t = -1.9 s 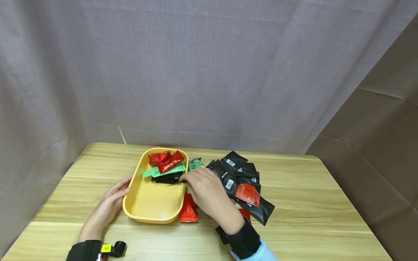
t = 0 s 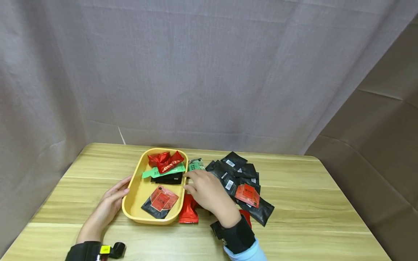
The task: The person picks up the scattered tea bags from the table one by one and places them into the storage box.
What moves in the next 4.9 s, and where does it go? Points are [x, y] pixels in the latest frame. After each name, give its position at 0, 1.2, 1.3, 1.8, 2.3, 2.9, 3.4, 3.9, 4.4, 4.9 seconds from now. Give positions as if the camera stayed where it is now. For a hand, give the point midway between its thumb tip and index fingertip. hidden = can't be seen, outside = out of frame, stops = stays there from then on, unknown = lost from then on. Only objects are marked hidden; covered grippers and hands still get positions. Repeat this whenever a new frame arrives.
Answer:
black tea bag with beige label: hidden [210, 198] [210, 198] [205, 187] [191, 178] [149, 207] [146, 208] [147, 208] [148, 215] [148, 215]
right hand: [191, 181] [215, 188] [214, 186] [211, 179] [201, 176] [169, 195] [164, 199] [162, 203] [175, 191] [213, 183]

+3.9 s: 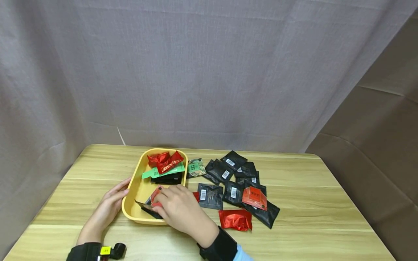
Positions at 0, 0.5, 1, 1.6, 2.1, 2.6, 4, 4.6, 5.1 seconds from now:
black tea bag with orange-red label: [255, 195] [255, 195] [255, 195] [255, 195] [255, 194] [259, 191] [191, 177] [163, 201] [160, 206]
right hand: [162, 204] [174, 191] [213, 182] [258, 183] [262, 190] [266, 187] [198, 176] [170, 197] [170, 199]

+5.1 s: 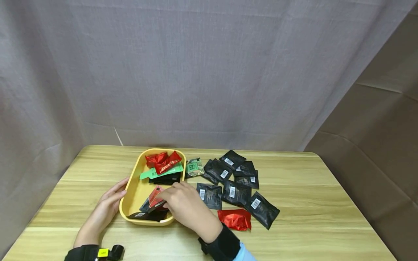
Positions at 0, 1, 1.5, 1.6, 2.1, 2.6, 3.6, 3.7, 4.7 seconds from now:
red foil tea packet: [191, 206] [191, 206] [189, 209] [189, 209] [194, 202] [187, 175] [143, 201] [144, 199] [146, 198]
right hand: [168, 200] [196, 191] [195, 202] [194, 202] [200, 195] [194, 172] [156, 200] [156, 201] [201, 162]

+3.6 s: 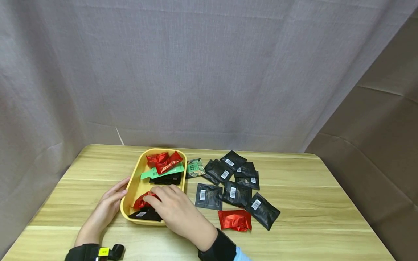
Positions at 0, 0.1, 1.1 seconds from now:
right hand: [156, 200] [157, 201] [202, 162]

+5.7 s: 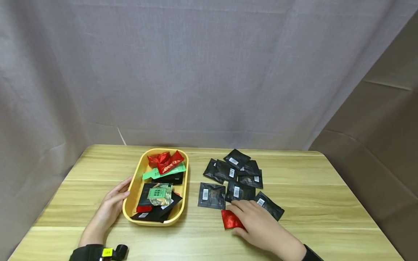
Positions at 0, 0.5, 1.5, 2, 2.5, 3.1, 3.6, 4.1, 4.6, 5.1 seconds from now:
red foil tea packet: [232, 220] [235, 220] [206, 200] [173, 191] [159, 202] [159, 201] [165, 191] stops
black tea bag with white label: [212, 196] [212, 196] [212, 196] [212, 196] [212, 196] [212, 196] [212, 196] [212, 196] [208, 196] [206, 184]
right hand: [235, 218] [242, 219] [211, 198] [181, 191] [167, 200] [169, 198] [190, 181] [211, 186] [217, 190] [214, 181]

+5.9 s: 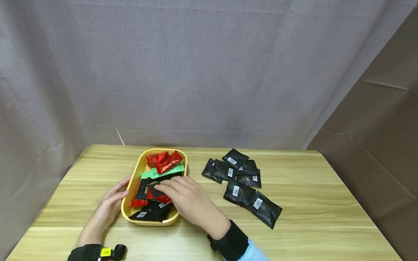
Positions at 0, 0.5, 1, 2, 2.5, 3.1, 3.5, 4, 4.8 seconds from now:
black tea bag with white label: [157, 190] [150, 201] [156, 199] [160, 201] stops
black tea bag with barcode: [239, 194] [239, 194] [239, 194] [239, 194] [239, 194] [235, 192] [233, 188] [215, 175] [163, 193]
right hand: [170, 189] [158, 203] [158, 204] [203, 183] [232, 184] [240, 193] [236, 188] [215, 174] [163, 199]

